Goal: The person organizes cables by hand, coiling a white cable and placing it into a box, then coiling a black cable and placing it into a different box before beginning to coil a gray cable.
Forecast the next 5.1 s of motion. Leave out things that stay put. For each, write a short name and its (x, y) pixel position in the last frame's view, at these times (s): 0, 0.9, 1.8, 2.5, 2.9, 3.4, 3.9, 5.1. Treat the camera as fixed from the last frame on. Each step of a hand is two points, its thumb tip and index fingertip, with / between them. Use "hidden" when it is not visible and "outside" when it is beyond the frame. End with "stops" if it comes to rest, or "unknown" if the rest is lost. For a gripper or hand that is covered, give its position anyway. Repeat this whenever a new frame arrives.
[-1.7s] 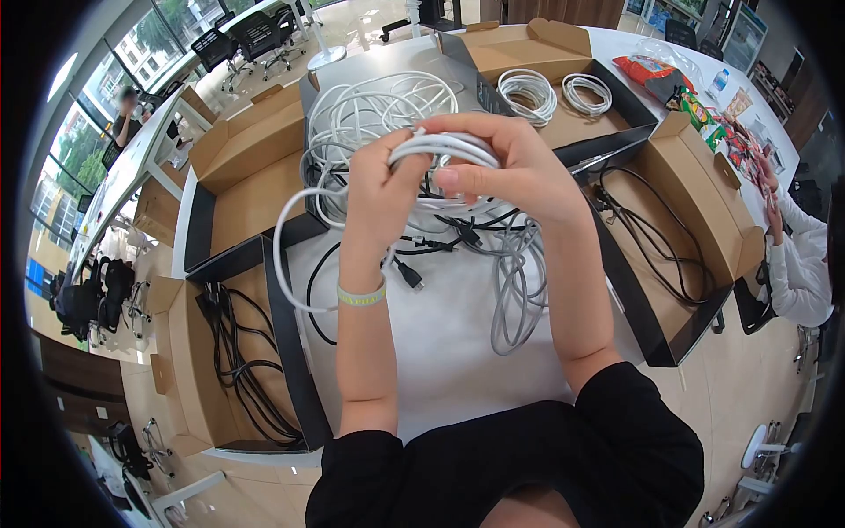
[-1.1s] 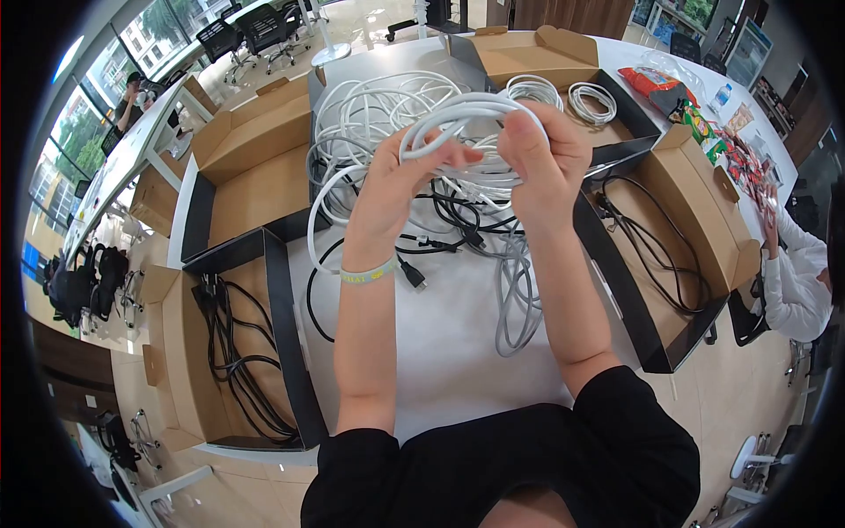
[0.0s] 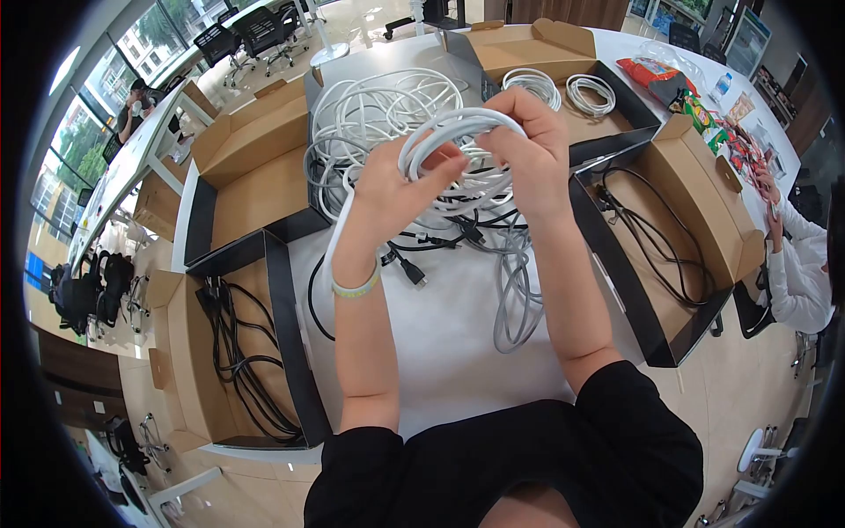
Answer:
light gray-white cable: (462, 143) (458, 168) (521, 102) (506, 137) (437, 134) (421, 147) (447, 106) (446, 118)
left hand: (464, 162)/(456, 160) (397, 118)/(407, 183) (358, 111)/(434, 114) (342, 129)/(414, 97) (408, 113)/(409, 149) (436, 151)/(423, 145) (428, 112)/(407, 92) (403, 107)/(413, 134)
right hand: (488, 141)/(484, 130) (516, 168)/(451, 157) (584, 70)/(566, 110) (569, 81)/(552, 134) (516, 75)/(502, 140) (439, 139)/(447, 75) (505, 84)/(491, 101) (486, 107)/(490, 101)

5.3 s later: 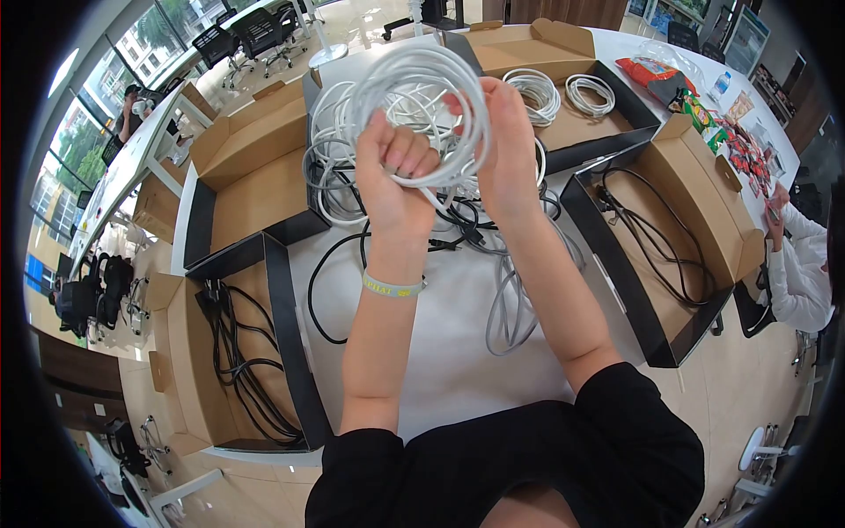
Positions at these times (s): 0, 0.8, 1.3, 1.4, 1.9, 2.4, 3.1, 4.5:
light gray-white cable: (422, 115) (426, 113) (424, 99) (432, 100) (435, 121) (441, 115) (473, 160) (473, 146)
left hand: (377, 111)/(384, 155) (371, 109)/(392, 148) (383, 109)/(405, 139) (386, 106)/(404, 133) (391, 108)/(414, 108) (374, 114)/(418, 112) (418, 116)/(450, 140) unknown
right hand: (487, 91)/(472, 86) (439, 139)/(427, 130) (462, 106)/(453, 90) (481, 99)/(461, 91) (476, 102)/(455, 105) (483, 97)/(486, 76) (486, 120)/(480, 97) (497, 108)/(505, 105)

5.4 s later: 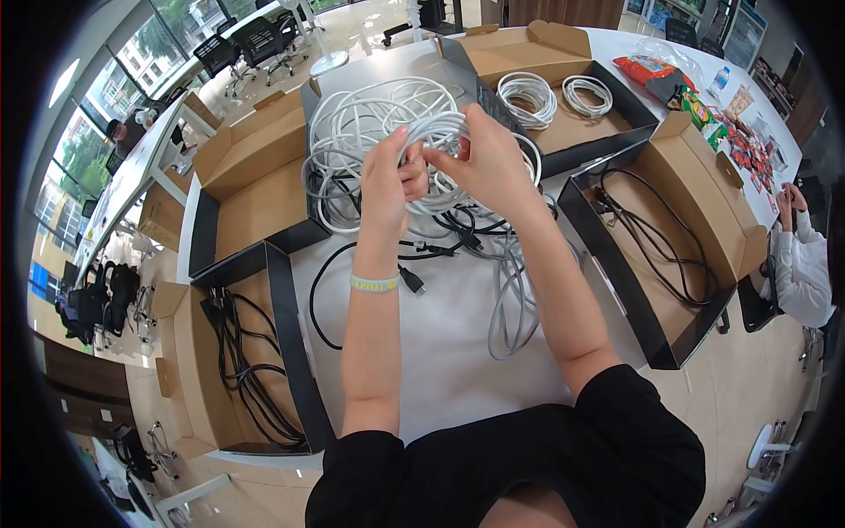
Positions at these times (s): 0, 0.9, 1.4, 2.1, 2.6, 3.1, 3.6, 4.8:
light gray-white cable: (438, 156) (438, 155) (443, 141) (594, 63) (589, 96) stops
thin off-white cable: hidden hidden hidden (486, 174) (486, 174) (489, 167) (461, 155) (402, 134)
left hand: (399, 129)/(407, 161) (373, 123)/(392, 150) (365, 122)/(408, 128) (345, 130)/(373, 124) (369, 131)/(390, 128) (434, 157)/(429, 164) (409, 131)/(428, 139) (332, 125)/(342, 169)
right hand: (431, 145)/(466, 137) (474, 149)/(477, 139) (487, 140)/(482, 146) (607, 83)/(600, 85) (540, 86)/(534, 90) (456, 207)/(463, 196) (489, 150)/(473, 133) (490, 118)/(465, 107)

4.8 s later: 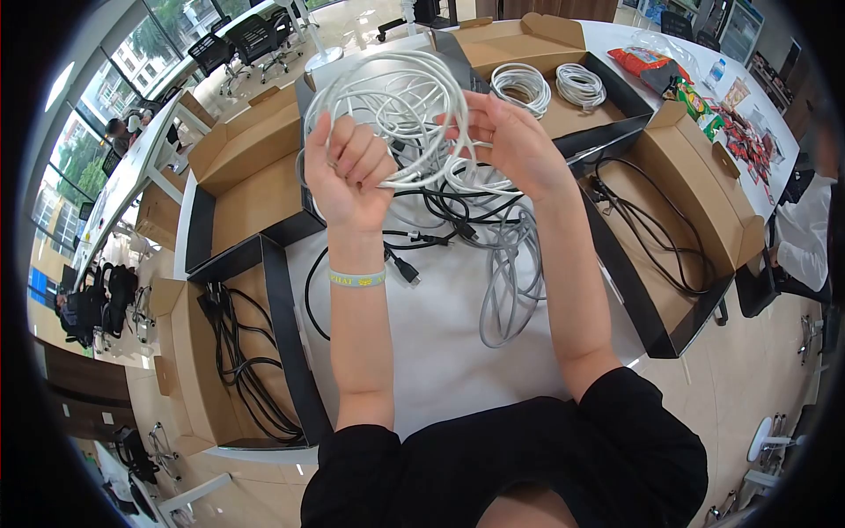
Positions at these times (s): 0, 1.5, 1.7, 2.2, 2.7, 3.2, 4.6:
thin off-white cable: (393, 121) (389, 109) (382, 122) (445, 112) (432, 118) (416, 123) (392, 133)
left hand: (324, 113)/(334, 157) (328, 125)/(341, 175) (312, 126)/(324, 168) (378, 112)/(403, 123) (376, 130)/(387, 140) (360, 135)/(359, 154) (351, 160)/(365, 180)
right hand: (481, 105)/(456, 95) (434, 139)/(439, 97) (440, 155)/(418, 110) (495, 104)/(482, 96) (471, 131)/(468, 128) (447, 151)/(446, 138) (421, 155)/(430, 182)

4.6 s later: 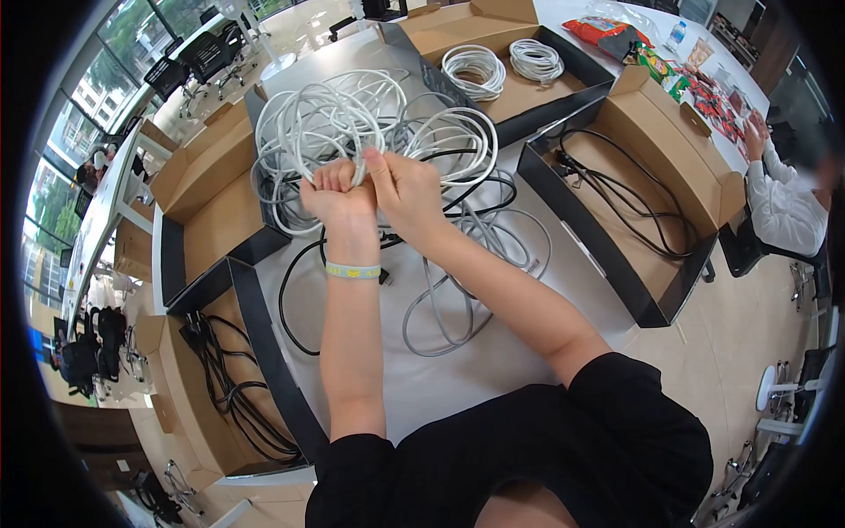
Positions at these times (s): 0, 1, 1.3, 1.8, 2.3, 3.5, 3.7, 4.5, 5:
thin off-white cable: (338, 135) (389, 124) (395, 145) (420, 137) (407, 135) (506, 94) (517, 91) stops
thick white cable: (452, 145) (452, 145) (452, 145) (452, 145) (452, 145) (452, 145) (452, 145) (425, 130) (443, 62)
left hand: (304, 168)/(319, 187) (355, 122)/(371, 121) (334, 124)/(362, 153) (364, 128)/(380, 124) (356, 127)/(383, 120) (336, 130)/(356, 118) (327, 134)/(344, 120) (380, 131)/(383, 129) (386, 129)/(349, 102)
right hand: (370, 154)/(384, 180) (441, 121)/(439, 130) (435, 125)/(432, 115) (463, 111)/(446, 117) (489, 100)/(482, 106) (530, 82)/(536, 81) (522, 42)/(530, 50) (447, 111)/(449, 114) (569, 36)/(537, 28)

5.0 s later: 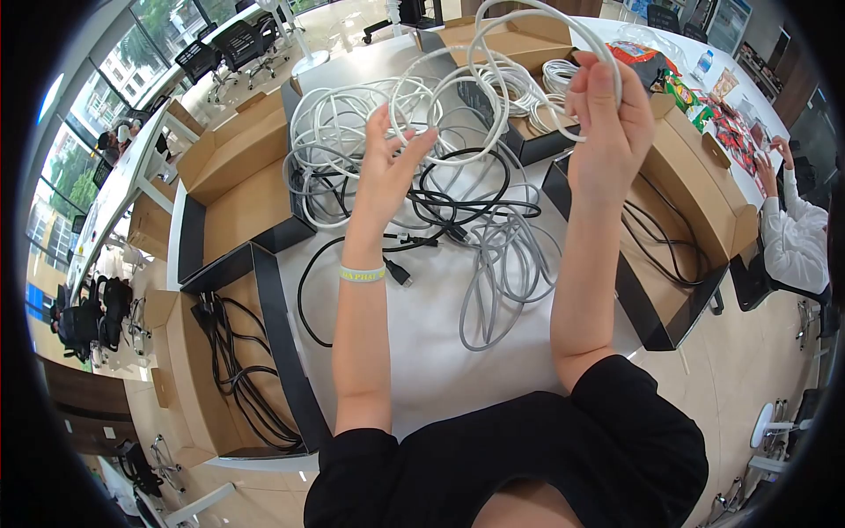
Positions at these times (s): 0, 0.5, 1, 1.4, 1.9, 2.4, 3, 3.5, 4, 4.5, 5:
thick white cable: (499, 82) (443, 110) (405, 119) (421, 140) (435, 110) (426, 123) (449, 99) (435, 90) (438, 94) (445, 97) (449, 99)
left hand: (425, 135)/(390, 105) (403, 125)/(410, 117) (357, 115)/(377, 105) (342, 117)/(385, 115) (372, 103)/(407, 114) (325, 110)/(382, 131) (343, 114)/(418, 88) (366, 118)/(403, 96) (371, 113)/(416, 95) (407, 120)/(426, 121) (432, 147)/(442, 107)
right hand: (606, 67)/(577, 56) (495, 105)/(495, 88) (389, 180)/(377, 146) (447, 108)/(487, 49) (531, 67)/(489, 75) (514, 75)/(481, 101) (520, 77)/(524, 119) (493, 76)/(485, 103) (505, 81)/(492, 98) (511, 81)/(499, 99) (512, 86)/(500, 102)

